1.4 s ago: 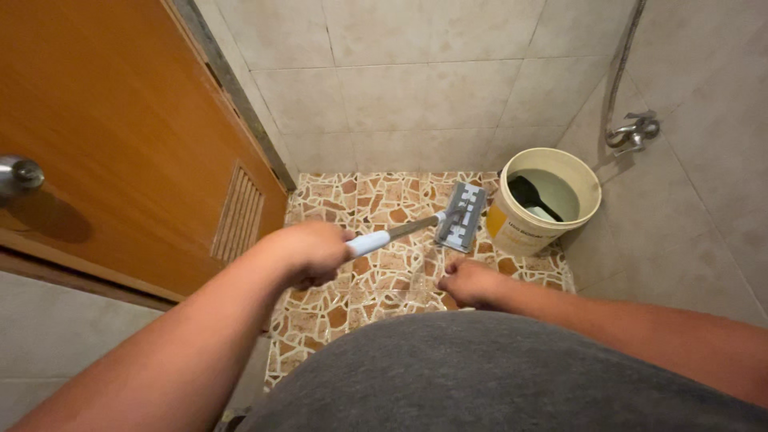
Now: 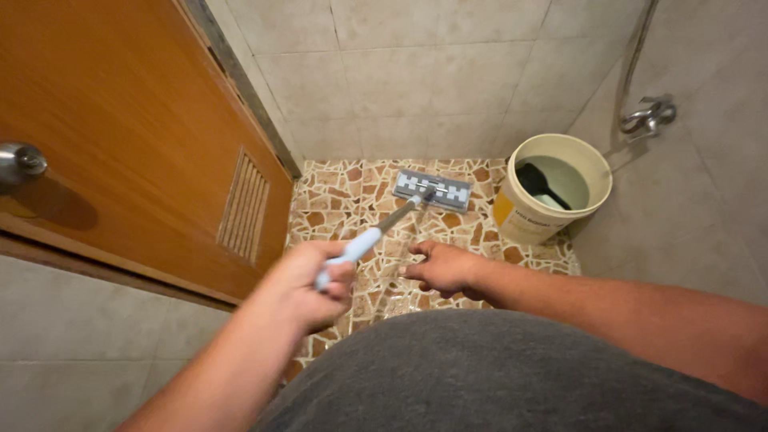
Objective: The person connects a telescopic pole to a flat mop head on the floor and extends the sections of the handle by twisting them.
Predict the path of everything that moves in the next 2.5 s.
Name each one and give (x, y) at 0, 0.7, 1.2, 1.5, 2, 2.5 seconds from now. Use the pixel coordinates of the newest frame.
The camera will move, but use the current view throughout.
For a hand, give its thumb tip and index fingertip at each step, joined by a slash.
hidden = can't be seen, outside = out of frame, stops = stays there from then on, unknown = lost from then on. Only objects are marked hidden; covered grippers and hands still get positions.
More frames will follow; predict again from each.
flat mop with light blue handle: (400, 214) (391, 208) (382, 205) (382, 205) (370, 197) (335, 210)
left hand: (339, 248)/(353, 255) (340, 231)/(355, 238) (324, 238)/(340, 240) (330, 244)/(342, 248) (322, 242)/(334, 243) (274, 256)/(288, 259)
right hand: (401, 272)/(410, 250) (415, 270)/(423, 267) (428, 265)/(430, 267) (422, 257)/(423, 262) (418, 253)/(419, 259) (414, 250)/(415, 256)

